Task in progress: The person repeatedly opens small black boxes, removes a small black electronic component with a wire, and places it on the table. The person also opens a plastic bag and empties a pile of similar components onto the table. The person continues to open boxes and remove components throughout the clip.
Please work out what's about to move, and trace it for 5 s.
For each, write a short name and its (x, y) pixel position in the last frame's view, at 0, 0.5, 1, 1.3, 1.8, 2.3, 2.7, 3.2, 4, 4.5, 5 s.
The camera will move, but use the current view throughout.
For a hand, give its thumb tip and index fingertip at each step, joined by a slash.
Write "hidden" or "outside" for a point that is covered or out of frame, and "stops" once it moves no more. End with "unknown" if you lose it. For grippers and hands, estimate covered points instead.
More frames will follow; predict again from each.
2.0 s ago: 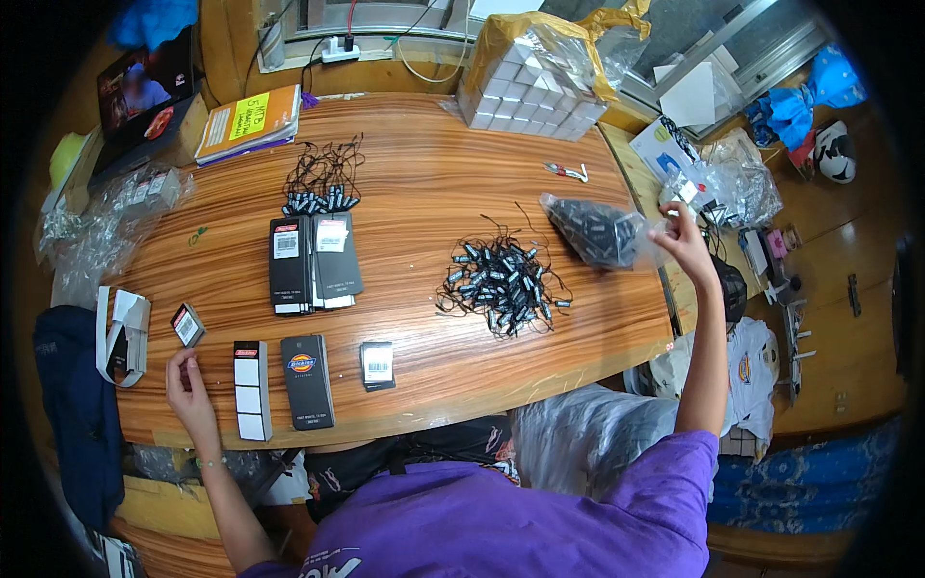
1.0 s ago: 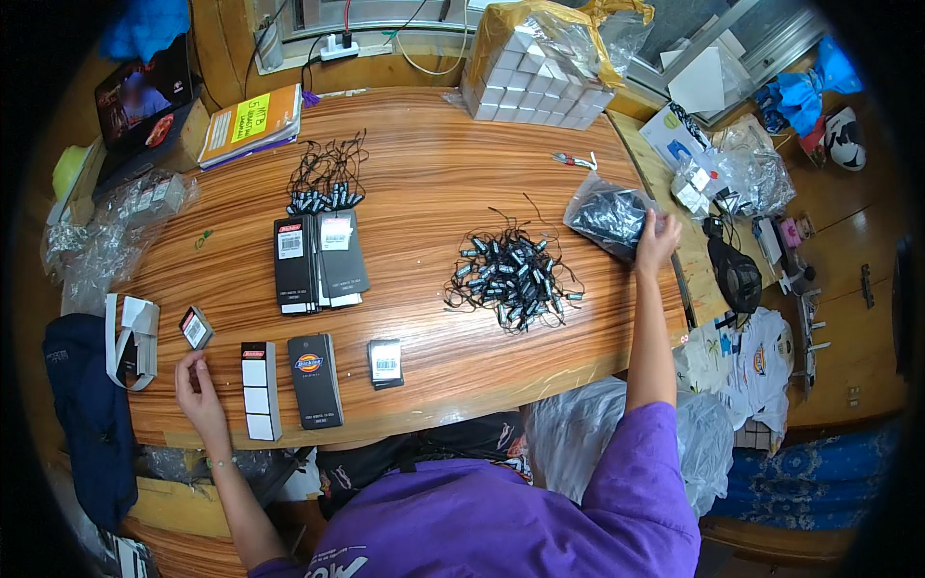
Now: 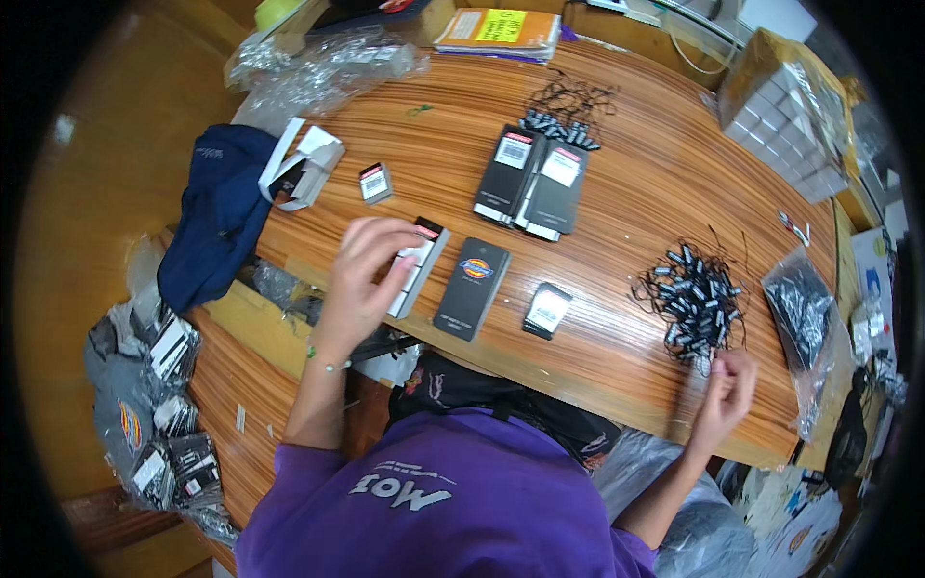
black logo hang tag: (471, 289) (471, 289) (480, 308) (481, 306) (480, 289) (533, 337) (556, 344) (582, 343) (580, 318) (574, 297) (583, 297)
small barcode tag: (546, 309) (546, 309) (552, 306) (554, 308) (555, 306) (531, 311) (554, 333) (585, 337) (585, 314) (578, 293) (586, 294)
black string fastener with plastic seal: hidden hidden hidden hidden hidden (731, 346) (752, 347) (678, 338) (659, 340) (600, 317) (591, 324)
left hand: (407, 259)/(412, 244) (474, 284)/(488, 237) (481, 298)/(488, 257) (484, 288)/(480, 250) (478, 274)/(484, 246) (518, 315)/(526, 279) (544, 335)/(552, 319) (577, 335)/(586, 324) (578, 314)/(584, 298) (575, 305)/(573, 284) (576, 308)/(580, 288)
right hand: (710, 360)/(712, 354) (560, 309)/(568, 289) (559, 310)/(569, 287) (558, 313)/(567, 298) (553, 321)/(559, 289) (735, 353)/(738, 346) (757, 353)/(761, 354) (675, 363)/(679, 343) (721, 351)/(712, 338) (599, 327)/(602, 329) (594, 313)/(600, 321)

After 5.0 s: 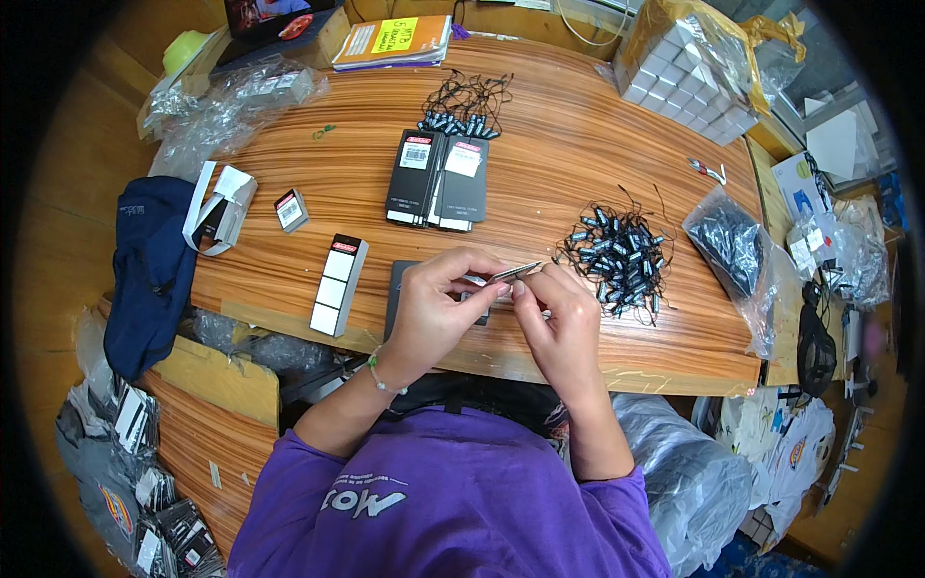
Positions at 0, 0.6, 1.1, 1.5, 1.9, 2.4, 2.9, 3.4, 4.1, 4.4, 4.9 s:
black logo hang tag: (504, 276) (511, 279) (520, 286) (491, 273) (518, 327) (530, 311) (522, 318) (531, 331) (555, 330) (571, 329) (581, 329)
black string fastener with plastic seal: (518, 300) (511, 311) (516, 309) (529, 309) (539, 299) (584, 283) (569, 313) (562, 293) (578, 288) (584, 297) (613, 292)
long white-panelled tag with red logo: (335, 285) (335, 285) (335, 285) (335, 285) (335, 285) (337, 285) (435, 285) (535, 298) (573, 284) (515, 247) (536, 255)
left hand: (501, 288)/(500, 269) (504, 295)/(505, 278) (505, 306)/(509, 288) (509, 315)/(520, 303) (470, 295)/(472, 234) (340, 278)/(345, 225) (432, 274)/(428, 248) (532, 309)/(537, 284) (551, 310)/(573, 297) (560, 318)/(579, 307) (535, 299)/(540, 297)
right hand: (519, 289)/(526, 295) (520, 287)/(521, 294) (521, 291)/(537, 284) (533, 302)/(534, 298) (644, 272)/(631, 268) (594, 279)/(599, 268) (545, 300)/(560, 279) (564, 298)/(579, 284) (584, 293)/(597, 269) (598, 292)/(588, 291) (692, 283)/(685, 278)

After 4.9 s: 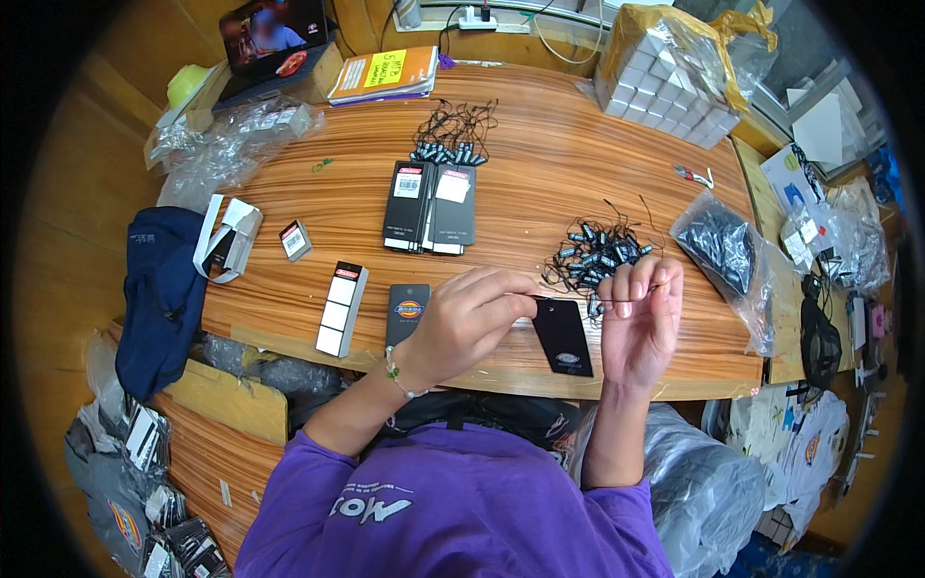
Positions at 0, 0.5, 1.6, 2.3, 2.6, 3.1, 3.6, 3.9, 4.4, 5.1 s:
black logo hang tag: (564, 338) (534, 337) (528, 318) (526, 333) (524, 346) (527, 365) (510, 341) (512, 354) (527, 308) (484, 294)
small barcode tag: hidden hidden hidden (520, 334) (525, 345) hidden hidden hidden hidden (494, 276)
black string fastener with plastic seal: (593, 301) (566, 289) (550, 325) (543, 315) (538, 324) (538, 341) (535, 320) (544, 328) (562, 256) (557, 232)
long white-panelled tag with red logo: (516, 272) (538, 279) (491, 317) (489, 309) (489, 315) (488, 324) (480, 315) (489, 321) (475, 328) (457, 336)
left hand: (521, 314)/(524, 311) (541, 322)/(529, 286) (533, 326)/(521, 302) (530, 319)/(524, 297) (528, 330)/(526, 310) (529, 351)/(530, 331) (526, 327)/(522, 309) (532, 336)/(532, 316) (527, 313)/(515, 257) (492, 259)/(500, 239)
right hand: (668, 285)/(663, 281) (613, 279)/(604, 270) (566, 313)/(559, 292) (554, 314)/(566, 296) (546, 323)/(561, 302) (540, 351)/(550, 328) (545, 317)/(541, 319) (550, 326)/(542, 325) (569, 260)/(544, 263) (578, 202)/(562, 195)

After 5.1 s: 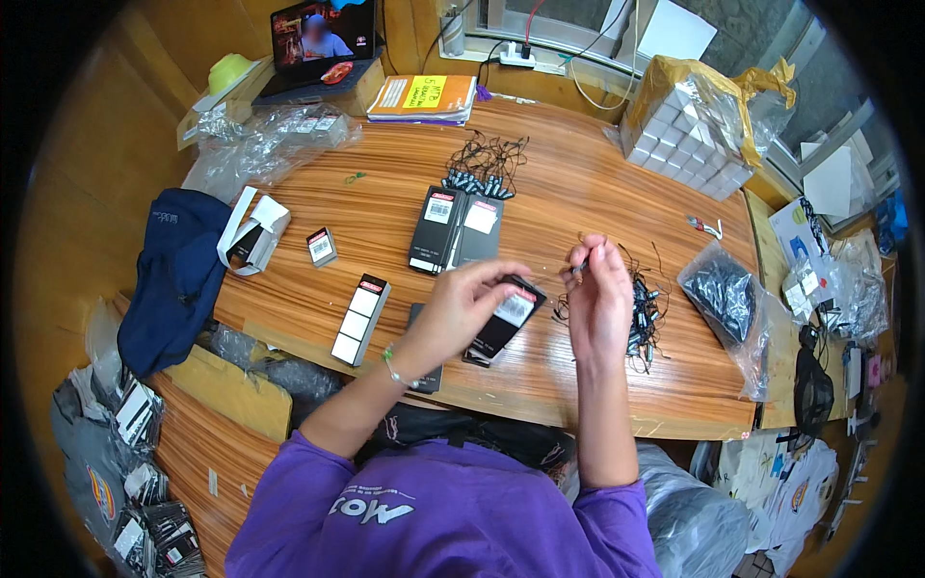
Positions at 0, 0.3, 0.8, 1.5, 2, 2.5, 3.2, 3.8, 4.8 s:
black logo hang tag: (503, 321) (471, 242) (439, 245) (435, 228) stops
small barcode tag: (515, 305) (481, 223) (464, 217) (439, 207) stops
black string fastener with plastic seal: (577, 270) (525, 170) (496, 157) (477, 174) hidden hidden hidden hidden hidden
long white-panelled tag with red logo: (476, 357) (449, 278) hidden hidden hidden hidden hidden hidden hidden
black logo hang tag: (423, 351) (423, 351) (423, 351) (423, 351) (422, 342) (424, 337) (485, 351) (521, 356) (548, 381)
small barcode tag: hidden (483, 339) (483, 339) (483, 339) (480, 339) (488, 336) (482, 342) (524, 351) (564, 377)
black string fastener with plastic seal: hidden hidden hidden hidden hidden hidden (594, 293) (624, 306) (616, 311)
left hand: (514, 289)/(523, 271) (479, 209)/(486, 198) (475, 204)/(475, 190) (433, 345)/(435, 286) (425, 350)/(432, 294) (424, 319)/(426, 287) (471, 344)/(476, 322) (512, 349)/(521, 337) (566, 367)/(571, 363)
right hand: (599, 245)/(585, 237) (586, 111)/(571, 108) (512, 92)/(500, 96) (520, 140)/(523, 136) (490, 343)/(500, 321) (496, 337)/(502, 326) (586, 291)/(586, 286) (621, 288)/(627, 287) (640, 295)/(645, 286)

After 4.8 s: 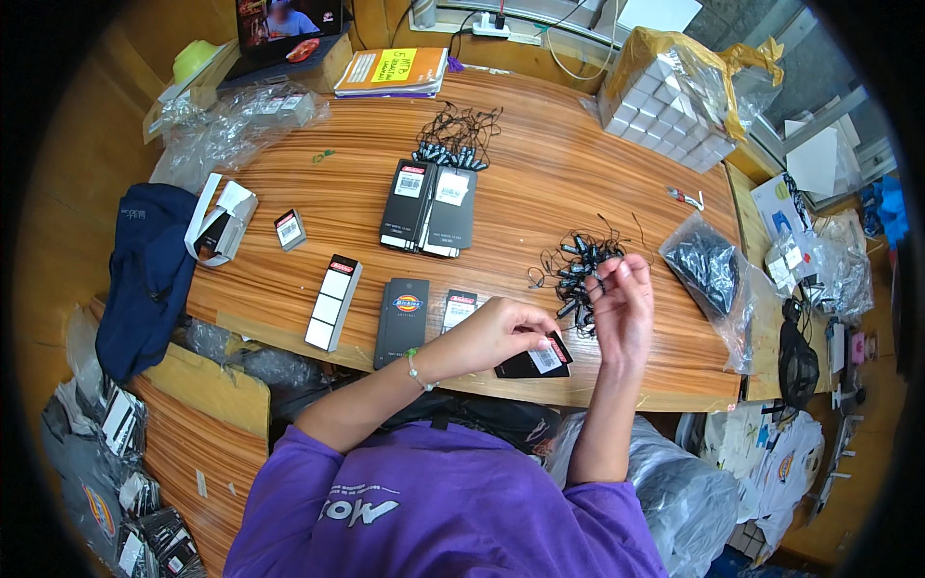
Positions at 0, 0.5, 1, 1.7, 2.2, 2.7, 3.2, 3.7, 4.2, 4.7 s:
black logo hang tag: (530, 360) (524, 282) (523, 272) (531, 272) (532, 277) (518, 296) (496, 257) (533, 321) (530, 338) (532, 339)
small barcode tag: (546, 354) (527, 276) (525, 266) (533, 269) (534, 274) (524, 290) hidden hidden hidden hidden
black string fastener with plastic seal: (598, 285) (583, 290) (540, 279) (541, 280) (543, 274) (540, 283) (540, 290) (565, 304) (577, 314) (580, 315)
left hand: (548, 343)/(553, 339) (514, 278)/(522, 261) (512, 272)/(517, 251) (515, 280)/(524, 263) (518, 289)/(528, 270) (520, 292)/(529, 275) (515, 300)/(532, 290) (503, 304)/(511, 281) (336, 289)/(341, 249) (323, 273)/(319, 245)
right hand: (624, 267)/(628, 259) (595, 278)/(597, 273) (538, 283)/(543, 284) (538, 281)/(542, 289) (539, 280)/(544, 283) (539, 288)/(548, 280) (546, 286)/(543, 279) (626, 262)/(623, 256) (600, 290)/(601, 266) (594, 289)/(601, 268)

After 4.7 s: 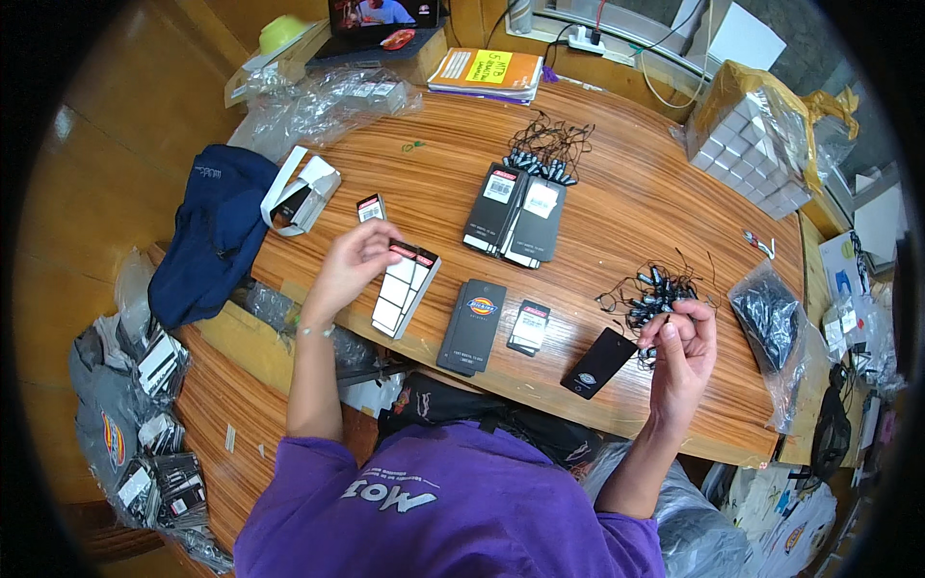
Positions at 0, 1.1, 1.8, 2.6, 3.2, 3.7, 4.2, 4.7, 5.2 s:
black logo hang tag: (600, 363) (595, 376) (605, 346) (613, 359) (597, 338) (605, 334) (573, 361) (573, 368) (595, 339)
small barcode tag: hidden hidden hidden (620, 347) (601, 332) stops
black string fastener with plastic seal: (647, 347) (621, 327) (649, 315) (653, 322) (615, 310) (616, 320) (612, 342) (614, 351) (660, 265)
long white-panelled tag with red logo: (403, 286) (619, 334) (624, 312) (590, 332) (572, 310) (571, 312) hidden hidden hidden
left hand: (402, 262)/(403, 234) (604, 325)/(615, 310) (596, 325)/(605, 322) (608, 343)/(606, 323) (604, 308)/(607, 297) (606, 314)/(611, 306) (606, 329)/(613, 329) (615, 345)/(617, 344) (604, 310)/(611, 266)
right hand: (665, 323)/(675, 304) (625, 318)/(646, 297) (711, 300)/(703, 297) (719, 302)/(707, 299) (632, 320)/(639, 302) (625, 323)/(641, 309) (616, 345)/(633, 339) (617, 351)/(630, 341) (665, 282)/(636, 298)

